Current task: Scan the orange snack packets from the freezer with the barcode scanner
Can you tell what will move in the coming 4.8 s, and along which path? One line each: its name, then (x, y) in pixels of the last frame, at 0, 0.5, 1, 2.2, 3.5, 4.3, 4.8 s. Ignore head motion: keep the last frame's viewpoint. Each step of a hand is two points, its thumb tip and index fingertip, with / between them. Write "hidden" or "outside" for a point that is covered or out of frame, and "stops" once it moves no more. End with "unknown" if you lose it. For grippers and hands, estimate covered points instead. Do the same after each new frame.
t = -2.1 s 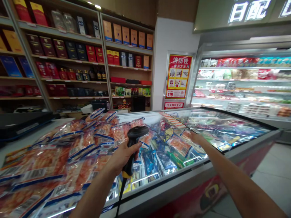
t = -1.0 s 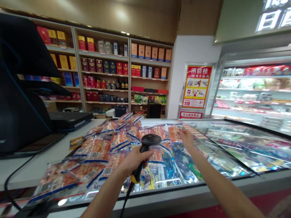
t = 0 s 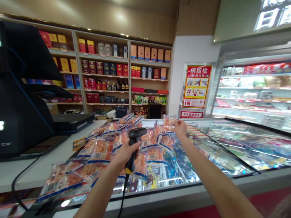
black and yellow barcode scanner: (134, 143) (133, 145) (134, 146) (146, 160) (136, 159) (139, 147) (138, 148)
orange snack packet: (169, 124) (173, 121) (195, 152) hidden hidden hidden hidden
orange snack packet: (163, 130) (163, 130) (155, 132) (188, 139) (165, 146) (165, 143) (165, 141)
left hand: (142, 142)/(138, 147) (140, 144)/(137, 151) (142, 145)/(138, 150) (154, 159)/(150, 161) (144, 156)/(142, 161) (144, 145)/(144, 150) (142, 145)/(142, 150)
right hand: (175, 121)/(175, 123) (179, 119)/(179, 121) (159, 127)/(161, 124) (192, 132)/(193, 136) (171, 140)/(175, 144) unknown

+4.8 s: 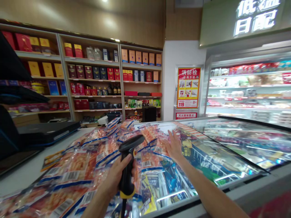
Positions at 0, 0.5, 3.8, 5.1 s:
black and yellow barcode scanner: (129, 159) (135, 152) (146, 153) (145, 151)
orange snack packet: (163, 147) (169, 152) (191, 132) (193, 129)
left hand: (133, 154)/(135, 161) (140, 147)/(141, 155) (148, 150)/(150, 160) (147, 148)/(149, 158)
right hand: (165, 141)/(167, 132) (172, 139)/(174, 138) (197, 130)/(199, 130) unknown

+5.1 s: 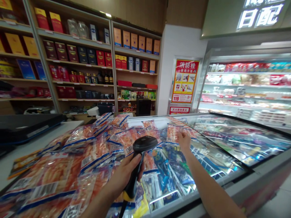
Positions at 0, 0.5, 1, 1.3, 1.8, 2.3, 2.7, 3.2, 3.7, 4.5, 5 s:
black and yellow barcode scanner: (139, 157) (147, 144) (146, 144) (158, 149) (159, 151) (151, 149) (148, 149) (140, 144) (140, 146) (145, 147) (138, 143)
orange snack packet: hidden (171, 133) (176, 130) (178, 132) (179, 131) (204, 136) (205, 141) (201, 139) stops
orange snack packet: hidden hidden hidden hidden hidden hidden (157, 140) (157, 140) (166, 132) (167, 130) (175, 127)
left hand: (142, 154)/(143, 165) (150, 142)/(151, 152) (148, 142)/(150, 151) (165, 147)/(161, 153) (163, 149)/(162, 155) (155, 147)/(154, 155) (151, 146)/(152, 153) (144, 141)/(143, 148) (143, 142)/(143, 149) (148, 144)/(149, 150) (141, 139)/(142, 148)

